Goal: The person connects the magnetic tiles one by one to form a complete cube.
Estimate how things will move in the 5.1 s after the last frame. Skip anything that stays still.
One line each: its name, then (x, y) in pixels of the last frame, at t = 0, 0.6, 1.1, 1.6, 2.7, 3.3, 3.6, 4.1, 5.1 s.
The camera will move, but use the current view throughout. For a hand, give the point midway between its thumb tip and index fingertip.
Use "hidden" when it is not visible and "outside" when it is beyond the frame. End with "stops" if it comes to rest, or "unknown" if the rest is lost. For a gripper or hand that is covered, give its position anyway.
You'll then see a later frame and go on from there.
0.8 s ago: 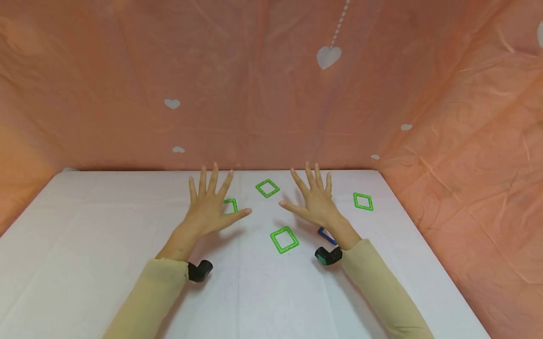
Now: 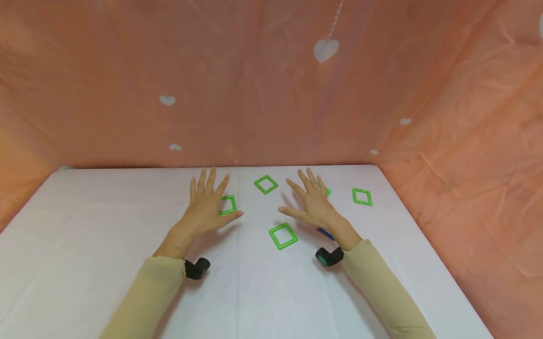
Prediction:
green square magnetic tile: (226, 205) (226, 205) (225, 206) (230, 208) (244, 214) (249, 214) (250, 214) (253, 215) (254, 217)
green square magnetic tile: (283, 235) (283, 235) (283, 236) (283, 234) (277, 214) (274, 211) (273, 210) (270, 211) (270, 206)
left hand: (231, 194) (225, 203) (218, 206) (221, 209) (236, 214) (241, 215) (243, 215) (246, 215) (242, 219)
right hand: (281, 195) (272, 226) (271, 240) (271, 240) (274, 209) (273, 207) (273, 205) (271, 205) (276, 202)

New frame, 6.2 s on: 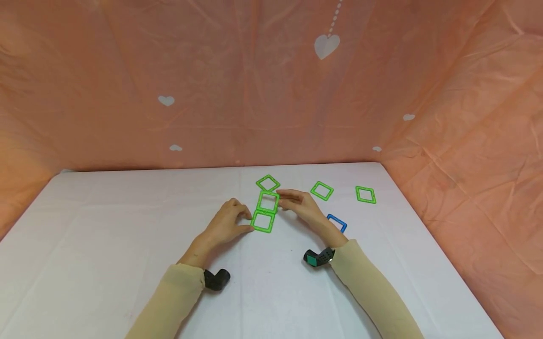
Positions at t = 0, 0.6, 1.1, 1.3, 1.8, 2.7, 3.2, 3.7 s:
left hand: (248, 225) (249, 209) stops
right hand: (275, 198) (269, 195) (267, 195) (266, 194) (271, 185) stops

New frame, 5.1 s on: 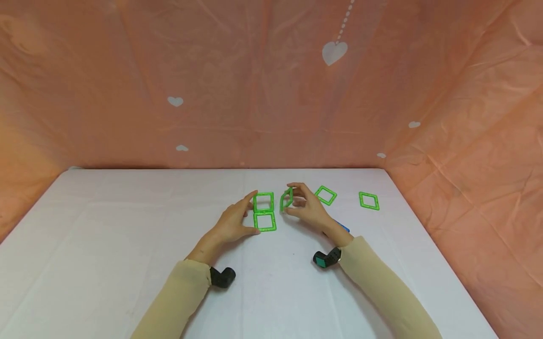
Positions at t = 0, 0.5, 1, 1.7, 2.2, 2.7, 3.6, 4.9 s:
green square magnetic tile: (287, 201) (285, 209) (286, 213) (282, 215) (281, 215) (278, 213) (278, 213) (276, 208)
right hand: (284, 198) (283, 208) (282, 212) (279, 214) (278, 209) stops

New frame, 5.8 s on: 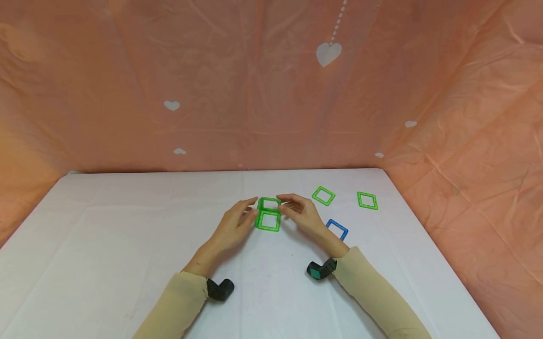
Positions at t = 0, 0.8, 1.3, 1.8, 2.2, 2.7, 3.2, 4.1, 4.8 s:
green square magnetic tile: (323, 196) (323, 196) (323, 196) (323, 196) (323, 196) (323, 195) (321, 198) (310, 199) (301, 200)
right hand: (276, 203) (276, 202) (293, 196) (304, 195) (310, 194) (318, 194) (318, 196) (305, 195) (297, 196)

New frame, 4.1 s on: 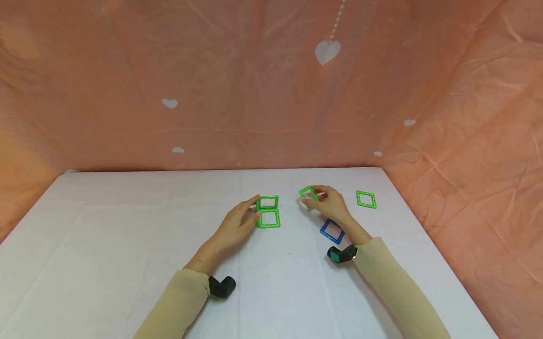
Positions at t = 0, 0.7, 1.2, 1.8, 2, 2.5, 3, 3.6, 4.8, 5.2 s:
green square magnetic tile: (309, 198) (300, 199) (295, 202) (290, 208) (289, 210) (285, 212) (282, 211) (281, 211) (280, 207) (279, 205)
right hand: (304, 194) (296, 195) (292, 198) (288, 205) (286, 207) (281, 210) (278, 210) (277, 205) (281, 203) (281, 202)

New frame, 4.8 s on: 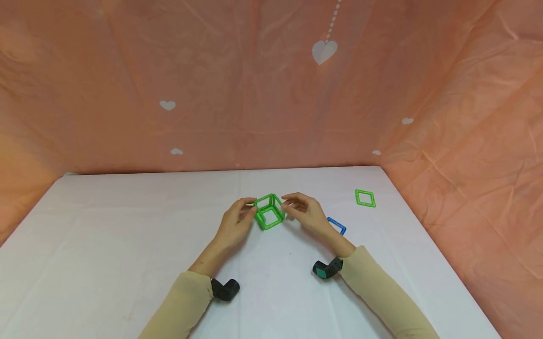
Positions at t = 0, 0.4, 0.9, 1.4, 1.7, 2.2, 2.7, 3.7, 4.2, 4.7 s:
green square magnetic tile: (260, 216) (262, 218) (264, 218) (267, 217) stops
green square magnetic tile: (279, 207) (278, 205) (276, 203) (274, 201) (273, 200) stops
right hand: (280, 203) (280, 202) (279, 203) (278, 203) (277, 203) (276, 202) (276, 201) (289, 202) (302, 205) (312, 210)

